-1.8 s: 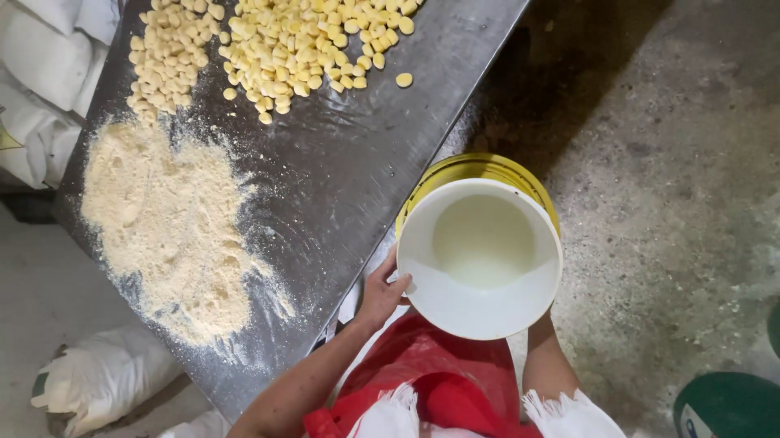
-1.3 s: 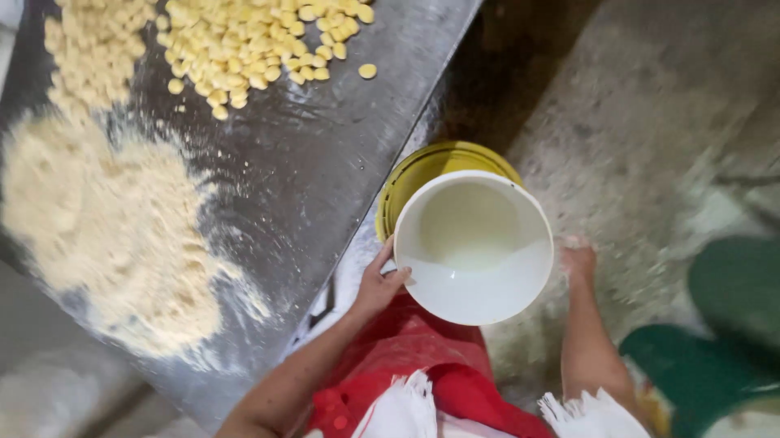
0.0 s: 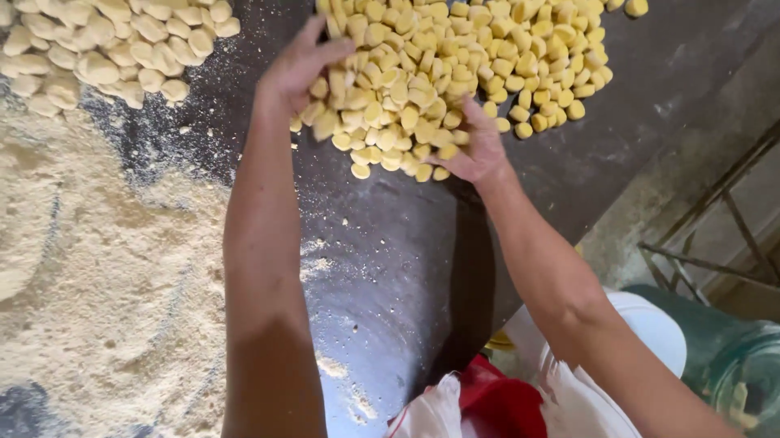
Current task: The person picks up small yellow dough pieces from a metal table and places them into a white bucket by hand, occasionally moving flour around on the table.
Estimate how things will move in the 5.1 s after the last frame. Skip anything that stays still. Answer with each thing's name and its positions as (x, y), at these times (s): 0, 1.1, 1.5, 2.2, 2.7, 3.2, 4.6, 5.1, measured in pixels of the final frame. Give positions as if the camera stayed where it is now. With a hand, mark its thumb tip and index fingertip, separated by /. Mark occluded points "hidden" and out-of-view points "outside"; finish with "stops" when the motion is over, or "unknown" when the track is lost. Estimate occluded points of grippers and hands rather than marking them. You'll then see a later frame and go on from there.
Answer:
handful of yellow dough pieces: (384, 103) (654, 360) (605, 306) (574, 325) (574, 325) (574, 325) hidden hidden
handful of yellow dough pieces: hidden (419, 217) (419, 217) (419, 217) (448, 202) (645, 343) hidden hidden
handful of yellow dough pieces: hidden hidden hidden hidden hidden (452, 293) (424, 282) (399, 275)
left hand: (358, 43)/(339, 12) (627, 358)/(616, 315) (606, 317)/(603, 299) (351, 186)/(303, 157) (460, 202)/(450, 144) (631, 337)/(634, 292) (438, 290)/(436, 271) (374, 265)/(357, 236)
right hand: (466, 95)/(427, 90) (650, 331)/(620, 316) (593, 299)/(587, 288) (541, 252)/(536, 233) (461, 164)/(433, 162) (639, 311)/(616, 289) (501, 273)/(503, 262) (473, 229)/(473, 217)

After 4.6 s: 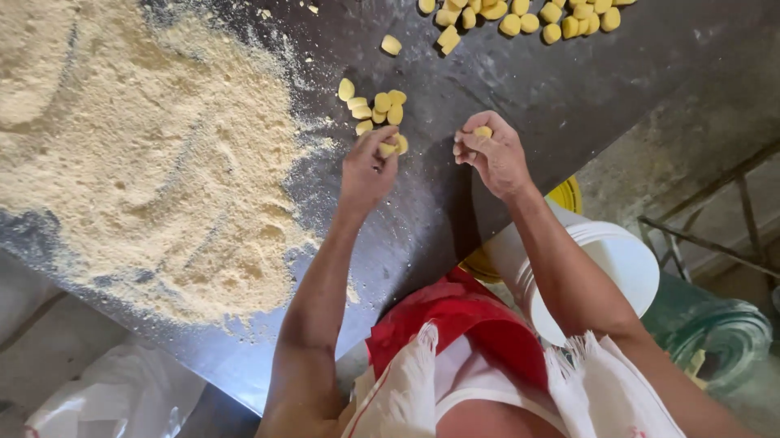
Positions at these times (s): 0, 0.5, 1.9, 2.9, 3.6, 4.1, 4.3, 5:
handful of yellow dough pieces: (381, 122) (357, 117) (596, 274) hidden hidden hidden hidden hidden
handful of yellow dough pieces: hidden hidden (357, 134) (357, 134) (405, 12) (480, 132) (562, 196) hidden
left hand: (397, 153)/(398, 127) (335, 114)/(321, 78) (569, 254)/(570, 240) (439, 168)/(436, 137) (413, 15)/outside (468, 128)/(469, 116) (536, 181)/(535, 170) (402, 110)/(406, 100)
right hand: (464, 134)/(468, 126) (444, 92)/(446, 83) (590, 276)/(601, 263) (570, 222)/(576, 206) (451, 47)/(447, 47) (478, 139)/(482, 125) (579, 208)/(581, 192) (589, 200)/(580, 184)

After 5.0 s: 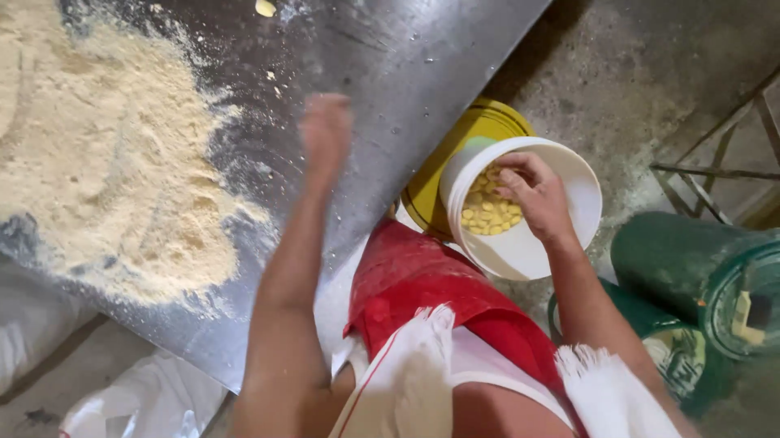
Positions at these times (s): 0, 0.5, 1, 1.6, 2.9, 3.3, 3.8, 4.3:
handful of yellow dough pieces: hidden outside outside (334, 88) (517, 269) (516, 259) (540, 264) (549, 267)
left hand: (341, 110)/(346, 103) outside outside (320, 51)/(320, 41) (514, 267)/(514, 246) (521, 256)/(516, 238) (532, 255)/(522, 237) (540, 276)/(537, 246)
right hand: (508, 174)/(503, 162) (503, 217)/(516, 208) (409, 86)/(400, 94) (350, 62)/(328, 61) (534, 282)/(535, 262) (534, 295)/(536, 269) (555, 278)/(556, 270) (545, 289)/(555, 275)

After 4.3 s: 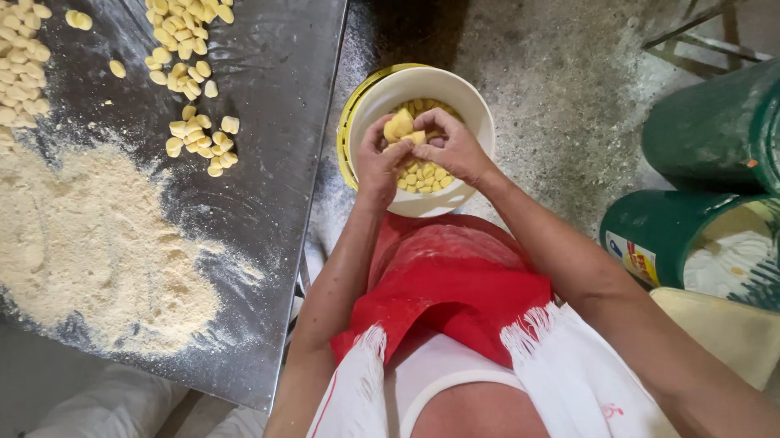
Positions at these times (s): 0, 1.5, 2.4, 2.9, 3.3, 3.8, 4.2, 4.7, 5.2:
handful of yellow dough pieces: (403, 128) (413, 137) (400, 144) (414, 146) (412, 148) hidden hidden hidden hidden
handful of yellow dough pieces: (218, 152) (218, 152) (218, 152) (218, 152) (218, 152) (218, 152) (218, 152) (218, 152) (234, 184)
left hand: (406, 142)/(393, 117) (405, 143)/(408, 124) (391, 147)/(385, 126) (407, 160)/(405, 142) (407, 155)/(404, 141) (299, 156)/(287, 138) (218, 182)/(199, 169) (187, 188)/(180, 179) (239, 191)/(219, 175)
right hand: (419, 151)/(420, 131) (445, 124)/(439, 113) (425, 148)/(422, 140) (449, 134)/(436, 121) (431, 150)/(430, 136) (397, 134)/(394, 125) (223, 161)/(201, 153) (226, 134)/(224, 132) (240, 185)/(229, 172)

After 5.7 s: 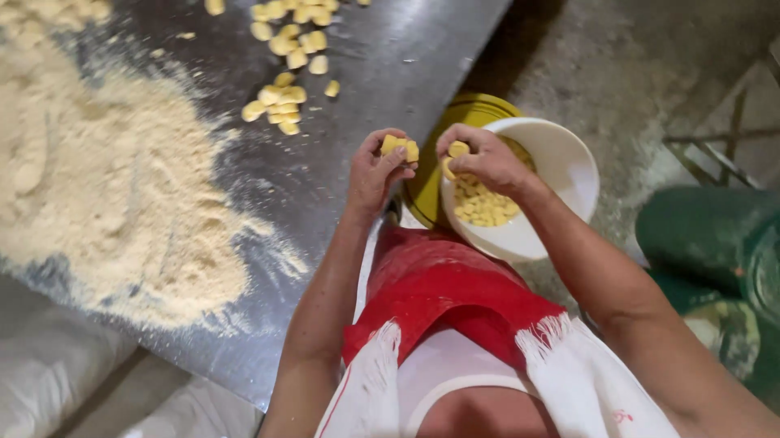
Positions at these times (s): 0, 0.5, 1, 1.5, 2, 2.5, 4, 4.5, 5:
handful of yellow dough pieces: (408, 150) (505, 170) (528, 196) hidden hidden hidden hidden hidden hidden
handful of yellow dough pieces: (278, 103) (278, 103) (278, 103) (278, 103) (278, 103) (254, 118) (474, 189) hidden hidden
left hand: (401, 151)/(401, 137) (508, 171)/(505, 164) (521, 198)/(525, 179) (524, 208)/(527, 182) (240, 132)/(227, 102) (251, 131)/(234, 99) (476, 200)/(474, 184) (446, 175)/(448, 154) (261, 147)/(239, 119)
right hand: (450, 170)/(442, 156) (555, 188)/(562, 166) (546, 204)/(552, 180) (537, 199)/(536, 186) (338, 125)/(335, 106) (268, 130)/(269, 112) (531, 171)/(530, 166) (535, 172)/(537, 163) (322, 141)/(317, 128)

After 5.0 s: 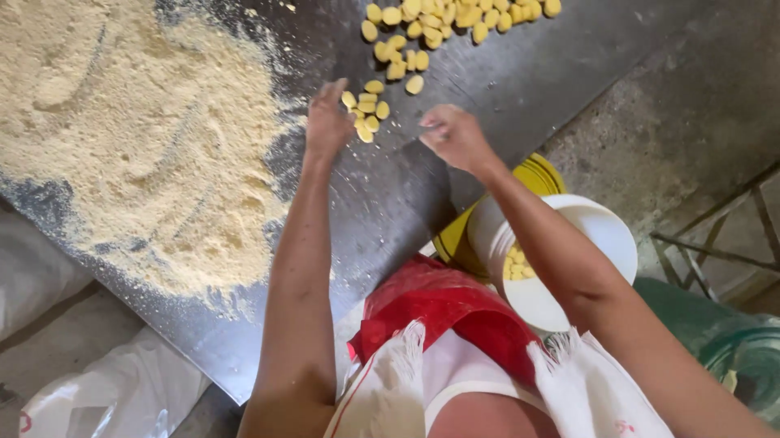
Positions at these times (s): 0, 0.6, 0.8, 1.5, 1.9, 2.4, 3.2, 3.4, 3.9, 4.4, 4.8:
handful of yellow dough pieces: (366, 111) (358, 121) (358, 118) (480, 133) (565, 210) (590, 242) (586, 241) hidden hidden hidden hidden
handful of yellow dough pieces: hidden hidden hidden (404, 46) (404, 46) (404, 46) (404, 46) (404, 46) (404, 46) (398, 66) (425, 102)
left hand: (350, 115)/(341, 81) (357, 128)/(350, 113) (354, 126)/(354, 108) (481, 150)/(480, 120) (561, 216)/(561, 197) (593, 248)/(604, 225) (591, 248)/(588, 232) (593, 259)/(603, 231) (371, 133)/(360, 105) (392, 86)/(394, 35) (429, 122)/(423, 79)
right hand: (426, 134)/(426, 121) (370, 115)/(360, 96) (362, 124)/(358, 107) (505, 125)/(495, 121) (620, 216)/(615, 214) (603, 240)/(589, 232) (644, 262)/(649, 250) (618, 240)/(618, 230) (469, 166)/(469, 150) (402, 84)/(407, 44) (434, 95)/(430, 79)

